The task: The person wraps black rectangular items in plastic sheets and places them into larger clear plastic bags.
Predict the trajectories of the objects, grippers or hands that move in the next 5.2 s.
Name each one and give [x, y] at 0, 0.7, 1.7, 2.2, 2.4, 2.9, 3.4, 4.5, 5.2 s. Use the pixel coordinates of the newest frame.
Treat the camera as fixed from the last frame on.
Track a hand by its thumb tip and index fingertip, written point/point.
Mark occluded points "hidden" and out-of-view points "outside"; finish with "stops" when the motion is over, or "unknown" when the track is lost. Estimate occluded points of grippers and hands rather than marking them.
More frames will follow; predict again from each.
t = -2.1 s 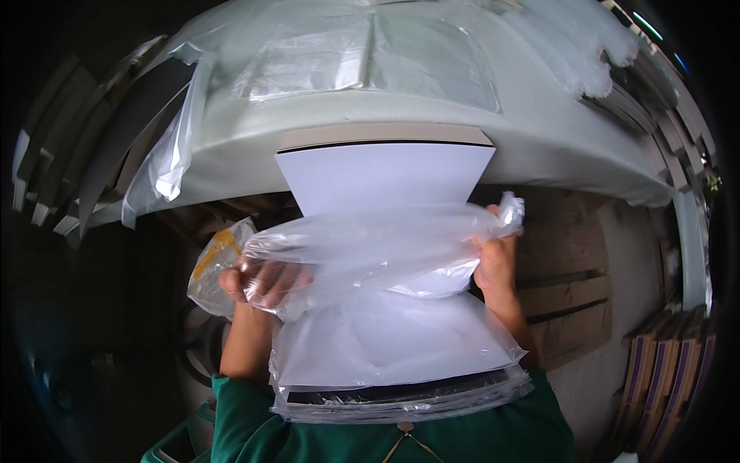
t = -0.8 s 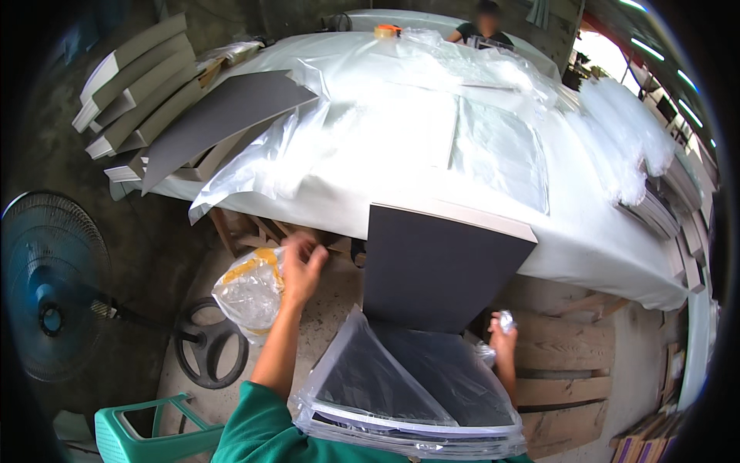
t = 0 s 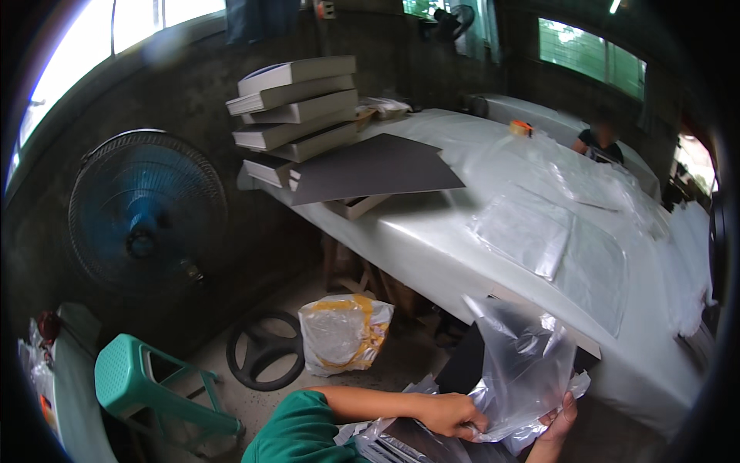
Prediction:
bunch of clear plastic bags: [555, 405] [520, 425] [578, 407] [572, 405] [573, 430] [560, 445] [571, 438] [536, 402] [536, 405]
clear plastic bag: [520, 365] [500, 397] [543, 399] [561, 382] [556, 397] [530, 395] [536, 400] [513, 393] [513, 399]
left hand: [474, 437]/[476, 430] [495, 432]/[530, 376] [501, 400]/[503, 389] [517, 422]/[534, 390] [493, 391]/[493, 381] [493, 382]/[499, 382] [515, 387]/[512, 388] stops
right hand: [563, 392]/[555, 372] [511, 442]/[502, 436] [593, 390]/[592, 388] [556, 399]/[564, 387] [606, 412]/[603, 412] [559, 442]/[560, 436] [566, 426]/[580, 402] [527, 395]/[527, 390] [529, 404]/[526, 400]

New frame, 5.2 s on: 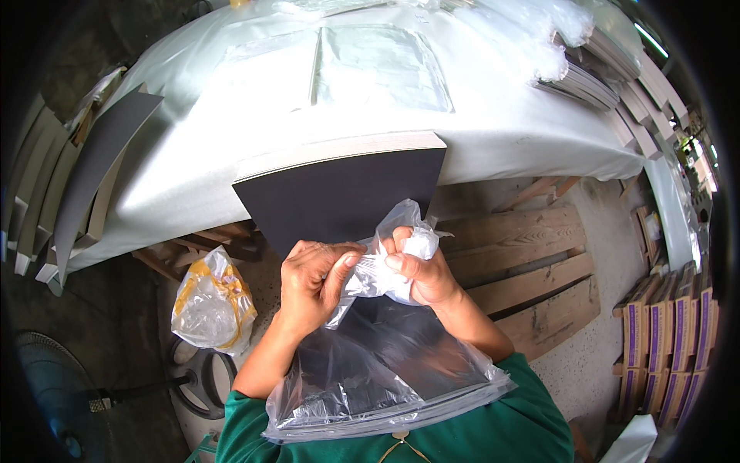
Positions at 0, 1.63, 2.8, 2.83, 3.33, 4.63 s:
bunch of clear plastic bags: [407, 255] [490, 242] [445, 271] [439, 271] [455, 225] [402, 245]
black and white board: [341, 203] [341, 203] [365, 311] [367, 316] [376, 355] [376, 355]
clear plastic bag: [368, 272] [396, 274] [368, 314] [370, 318] [377, 360] [377, 360]
left hand: [354, 255]/[354, 255] [306, 306]/[315, 299] [295, 289]/[301, 285] [294, 285]/[300, 283] [359, 326]/[380, 219] [368, 260]/[349, 259]
right hand: [395, 262]/[389, 256] [491, 237]/[457, 235] [440, 277]/[432, 269] [431, 276]/[425, 270] [468, 201]/[397, 191] [390, 243]/[386, 231]

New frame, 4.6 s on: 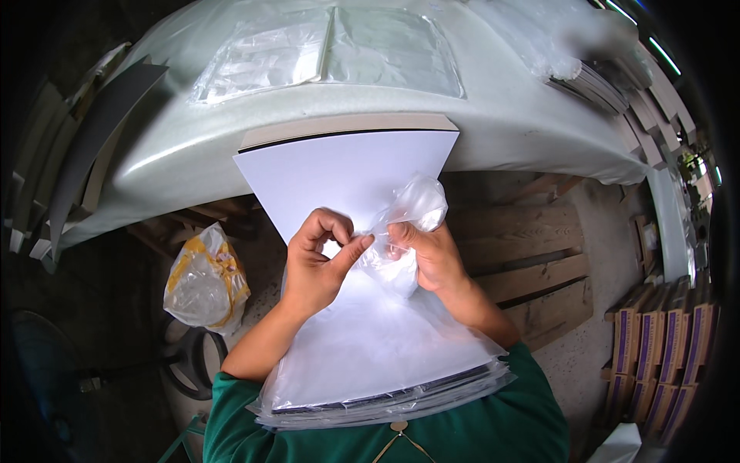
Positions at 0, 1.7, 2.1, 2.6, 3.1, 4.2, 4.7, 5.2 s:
bunch of clear plastic bags: [407, 226] [430, 261] [462, 222] [513, 251] [419, 240] [403, 225] [403, 233] [409, 245]
black and white board: [347, 185] [347, 185] [347, 185] [379, 264] [368, 319] [375, 345] stops
clear plastic bag: [372, 241] [341, 253] [336, 257] [381, 292] [369, 326] [375, 349] stops
left hand: [371, 239]/[352, 237] [257, 212]/[277, 206] [233, 298]/[235, 274] [264, 306]/[268, 299] [288, 262]/[293, 260] [362, 239]/[361, 238] [377, 229]/[366, 240] [378, 251]/[378, 245]
right hand: [395, 222]/[391, 210] [436, 296]/[416, 284] [442, 214]/[457, 191] [497, 258]/[496, 247] [410, 247]/[410, 245] [407, 233]/[398, 223] [409, 245]/[401, 228] [412, 246]/[408, 225]

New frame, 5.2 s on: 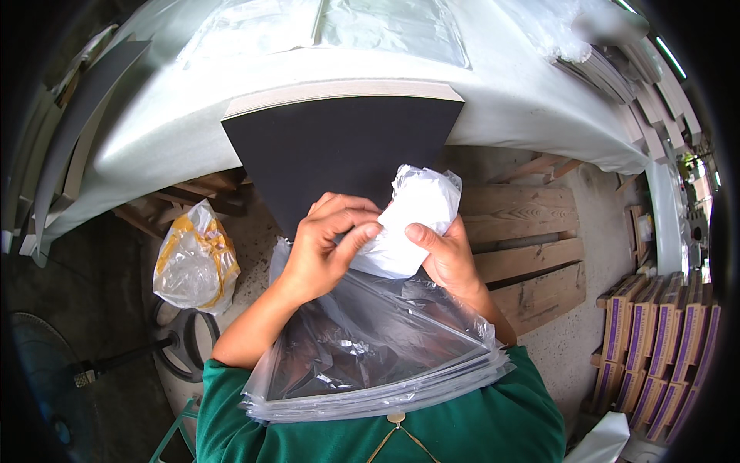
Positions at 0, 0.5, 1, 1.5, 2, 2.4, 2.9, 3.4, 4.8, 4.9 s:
bunch of clear plastic bags: [408, 222] [405, 226] [408, 219] [403, 233] [409, 235] [414, 232] [414, 237] [436, 223] [468, 207] [452, 213]
clear plastic bag: hidden hidden hidden hidden [378, 238] [386, 231] [384, 240] [385, 229] [345, 220] [352, 156]
left hand: [374, 229]/[374, 221] [374, 239]/[369, 230] [380, 240]/[365, 210] [375, 233]/[377, 232] [366, 235]/[367, 235] [378, 240]/[373, 239] [374, 233]/[375, 234] [379, 252]/[374, 254] [216, 286]/[222, 278] [240, 187]/[235, 164]
right hand: [412, 224]/[407, 201] [410, 230]/[402, 207] [401, 229]/[398, 203] [400, 241]/[395, 217] [403, 238]/[398, 218] [409, 228]/[408, 216] [411, 241]/[409, 230] [446, 215]/[461, 211] [464, 180]/[476, 170] [493, 138]/[498, 126]

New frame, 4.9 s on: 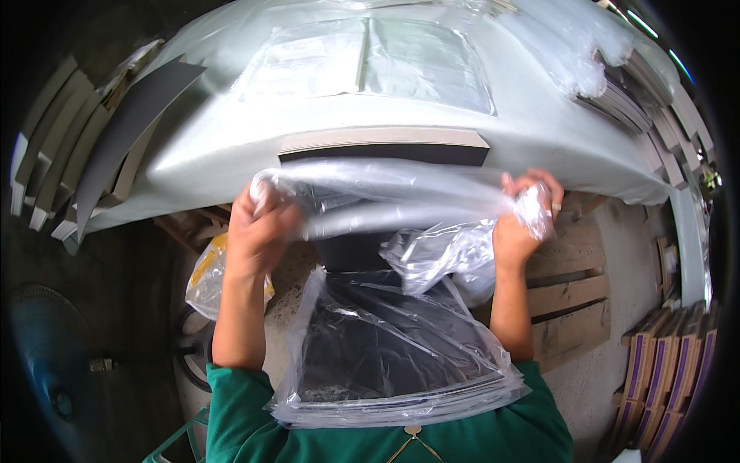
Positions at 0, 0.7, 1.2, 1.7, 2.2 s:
bunch of clear plastic bags: [474, 249] [468, 272] [462, 260] [465, 256] [446, 231]
black and white board: [376, 208] [386, 278] [390, 325] [380, 328] [398, 337]
clear plastic bag: [387, 197] [391, 279] [398, 328] [388, 330] [398, 339]
left hand: [290, 216]/[288, 197] [307, 264]/[310, 262] [334, 296]/[330, 285] [312, 275]/[312, 274] [418, 257]/[407, 258]
right hand: [512, 180]/[515, 169] [466, 276]/[457, 265] [450, 265]/[446, 262] [450, 257]/[448, 255] [445, 222]/[399, 192]

